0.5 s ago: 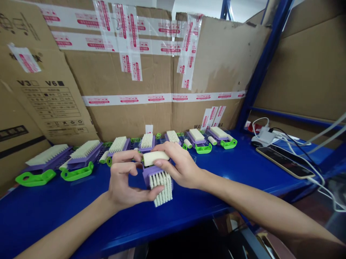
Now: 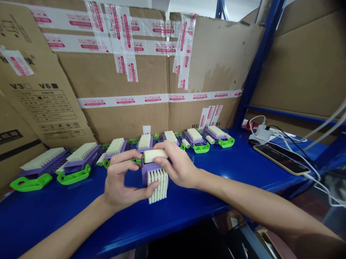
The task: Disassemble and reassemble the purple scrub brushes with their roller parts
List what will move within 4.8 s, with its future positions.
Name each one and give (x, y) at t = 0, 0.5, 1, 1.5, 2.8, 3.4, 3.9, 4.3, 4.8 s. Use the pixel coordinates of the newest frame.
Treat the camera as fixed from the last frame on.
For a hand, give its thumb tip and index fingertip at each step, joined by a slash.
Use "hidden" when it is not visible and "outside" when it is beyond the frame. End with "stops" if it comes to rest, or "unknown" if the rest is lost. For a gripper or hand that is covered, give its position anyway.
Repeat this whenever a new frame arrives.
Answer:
purple scrub brush with white bristles: (155, 181) (155, 177) (155, 175) (155, 174) (152, 167) (152, 167) (152, 167) (150, 164) (146, 160)
cream roller with green end cap: (155, 155) (156, 151) (159, 150) (163, 151) (165, 152) (165, 152) (165, 152) (168, 149) (168, 145)
left hand: (155, 178)/(136, 167) (153, 172)/(143, 160) (153, 172)/(146, 149) (157, 176)/(150, 147) (157, 177)/(153, 148) (157, 178)/(153, 149) (158, 178)/(154, 149) (157, 173)/(151, 147) (153, 160)/(145, 144)
right hand: (155, 160)/(152, 153) (156, 158)/(151, 149) (157, 155)/(153, 147) (156, 156)/(155, 147) (155, 155)/(158, 151) (157, 155)/(158, 150) (158, 155)/(161, 148) (159, 152)/(162, 143) (164, 148)/(160, 144)

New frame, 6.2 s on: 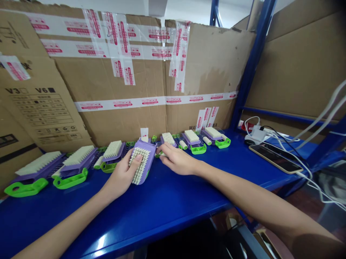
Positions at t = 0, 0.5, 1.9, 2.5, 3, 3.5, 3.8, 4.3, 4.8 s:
cream roller with green end cap: (162, 155) (165, 167) (179, 166) (179, 166) (172, 173) (175, 170) stops
right hand: (159, 158)/(157, 156) (155, 165)/(160, 161) (181, 159)/(181, 160) (177, 159)/(175, 157) (165, 165)/(164, 167) (170, 162)/(172, 164) (173, 162)/(177, 162) (171, 166)/(171, 161) (170, 162)/(171, 162)

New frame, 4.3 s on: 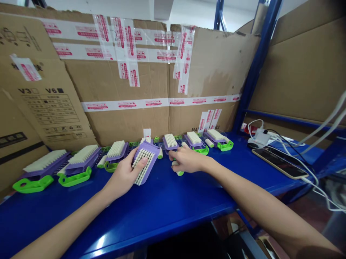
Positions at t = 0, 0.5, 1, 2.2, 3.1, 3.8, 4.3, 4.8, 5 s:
purple scrub brush with white bristles: (145, 163) (144, 163) (144, 162) (147, 165) (151, 171) (150, 177) stops
cream roller with green end cap: (178, 169) (178, 169) (177, 165) (186, 168) stops
left hand: (147, 157)/(145, 146) (146, 157)/(145, 146) (148, 157)/(145, 145) (148, 160)/(148, 149) (147, 158)/(150, 155) (150, 165)/(153, 160) (156, 178)/(156, 162) (154, 174)/(153, 160) (154, 173)/(153, 162)
right hand: (173, 167)/(173, 162) (172, 163)/(173, 163) (173, 175)/(175, 165) (175, 158)/(177, 159) (159, 175)/(154, 148) (159, 185)/(159, 162) (159, 183)/(161, 166) (158, 179)/(162, 167) (158, 180)/(163, 167)

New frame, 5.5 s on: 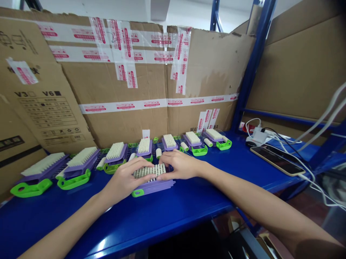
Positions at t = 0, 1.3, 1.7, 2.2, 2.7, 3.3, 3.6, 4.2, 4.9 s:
purple scrub brush with white bristles: (152, 179) (152, 179) (152, 177) (154, 174) (150, 165) (148, 159) (148, 159) (150, 165) (150, 164)
left hand: (153, 175)/(153, 168) (153, 174)/(152, 164) (154, 183)/(157, 162) (152, 183)/(155, 162) (151, 170)/(148, 152) (148, 165)/(144, 148) (148, 165)/(143, 148) (153, 175)/(148, 150) (153, 173)/(149, 149)
right hand: (157, 182)/(161, 169) (162, 160)/(165, 161) (167, 161)/(173, 163) (169, 167)/(172, 168) (165, 152)/(166, 156) (165, 145)/(168, 150) (165, 146)/(166, 150) (164, 153)/(165, 155) (162, 157)/(160, 153)

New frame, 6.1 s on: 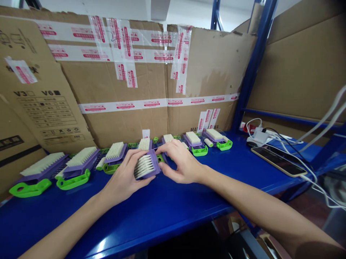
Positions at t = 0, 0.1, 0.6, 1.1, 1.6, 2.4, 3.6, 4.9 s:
left hand: (152, 172)/(149, 153) (152, 172)/(149, 153) (149, 168)/(145, 150) (149, 168)/(145, 151) (149, 168)/(145, 150) (149, 168)/(145, 149) (148, 167)/(147, 150) (146, 165)/(144, 147)
right hand: (160, 165)/(156, 158) (160, 165)/(157, 158) (160, 163)/(158, 162) (160, 162)/(162, 163) (160, 162)/(161, 161) (161, 159)/(165, 162) (161, 159)/(164, 161) (161, 159)/(160, 158)

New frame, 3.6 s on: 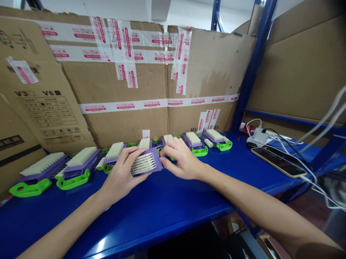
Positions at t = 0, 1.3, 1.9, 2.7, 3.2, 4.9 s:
purple scrub brush with white bristles: (146, 163) (144, 160) (146, 162) (144, 160) (143, 160) (137, 154)
left hand: (148, 167)/(147, 150) (146, 165)/(144, 147) (148, 167)/(146, 150) (146, 166)/(145, 148) (148, 166)/(143, 147) (134, 150)/(127, 141)
right hand: (161, 159)/(164, 161) (161, 159)/(160, 158) (161, 159)/(163, 160) (162, 156)/(159, 151) (156, 167)/(157, 137) (153, 169)/(155, 146)

